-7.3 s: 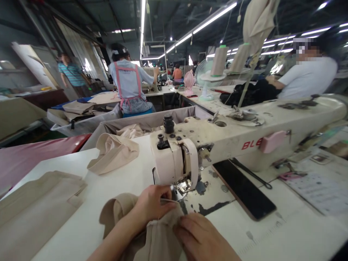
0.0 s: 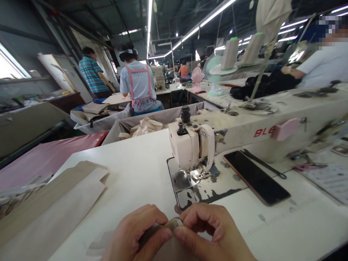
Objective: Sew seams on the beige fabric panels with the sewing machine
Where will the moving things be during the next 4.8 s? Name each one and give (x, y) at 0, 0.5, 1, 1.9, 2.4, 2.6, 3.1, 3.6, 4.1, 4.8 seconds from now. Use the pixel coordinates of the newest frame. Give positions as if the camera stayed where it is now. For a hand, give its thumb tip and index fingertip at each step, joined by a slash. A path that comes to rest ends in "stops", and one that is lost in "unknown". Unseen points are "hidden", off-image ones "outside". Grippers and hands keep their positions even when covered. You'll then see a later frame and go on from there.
beige fabric panel: (166, 245) (169, 248) (168, 249) (162, 209) (165, 203) (165, 202) (150, 204) (150, 206) (154, 202) (156, 200)
right hand: (179, 233)/(186, 242) (178, 245)/(192, 235) (178, 232)/(184, 240) (199, 189)/(194, 193) (198, 184)/(192, 188) (199, 183)/(191, 187) (198, 185)/(194, 191) (198, 202)/(196, 211) (199, 205)/(198, 216) (205, 209)/(206, 219)

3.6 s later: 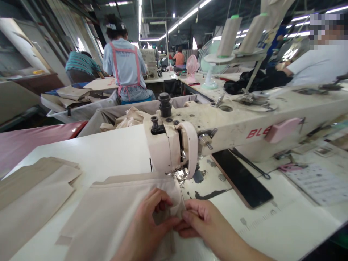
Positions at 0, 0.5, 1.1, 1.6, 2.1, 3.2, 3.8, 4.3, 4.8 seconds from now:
beige fabric panel: (120, 217) (123, 214) (126, 212) (124, 215) (119, 213) (157, 219) (151, 214) (151, 215) (147, 214)
left hand: (175, 218)/(170, 212) (181, 225)/(187, 218) (184, 227)/(188, 219) (179, 226)/(187, 220) (165, 190)/(173, 182) (156, 191)/(150, 179) (171, 202)/(183, 188) (178, 189)/(184, 191) (180, 189)/(182, 190)
right hand: (176, 212)/(174, 219) (178, 216)/(176, 227) (184, 220)/(184, 233) (190, 217)/(180, 202) (181, 213)/(176, 217) (190, 208)/(179, 201) (179, 201)/(181, 207) (182, 202)/(183, 207) (179, 199)/(181, 207)

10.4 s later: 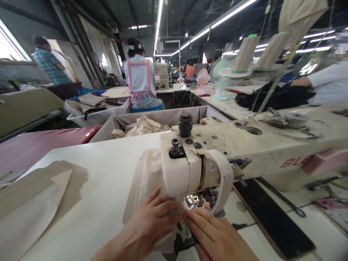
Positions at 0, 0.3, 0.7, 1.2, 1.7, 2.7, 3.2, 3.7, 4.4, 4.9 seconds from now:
beige fabric panel: (150, 188) (150, 182) (143, 192) (137, 234) (139, 228) (131, 233) (132, 227) (127, 226) (125, 239) (131, 213)
left hand: (175, 224)/(185, 220) (173, 205)/(177, 204) (171, 206)/(167, 215) (166, 243)/(178, 230) outside/(189, 228) (179, 203)/(181, 211) (178, 198)/(182, 204) (187, 235)/(186, 229) (184, 244)/(195, 237) unknown
right hand: (197, 237)/(184, 220) (202, 240)/(185, 220) outside/(196, 226) outside/(189, 228) (188, 246)/(182, 233) (192, 254)/(181, 213) (197, 244)/(182, 212) (202, 238)/(187, 223) outside/(184, 242) (206, 248)/(184, 218)

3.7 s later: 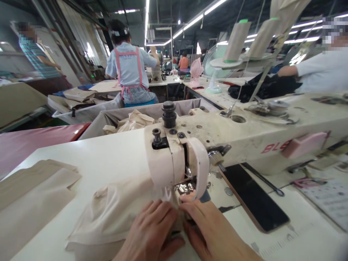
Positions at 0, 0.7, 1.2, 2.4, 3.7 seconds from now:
beige fabric panel: (120, 217) (118, 229) (123, 205) (123, 206) (119, 209)
left hand: (178, 221)/(177, 215) (175, 228)/(186, 222) unknown
right hand: (191, 222)/(178, 210) (196, 259)/(176, 227) (196, 230)/(175, 206) (198, 230)/(177, 203) (200, 218)/(179, 203)

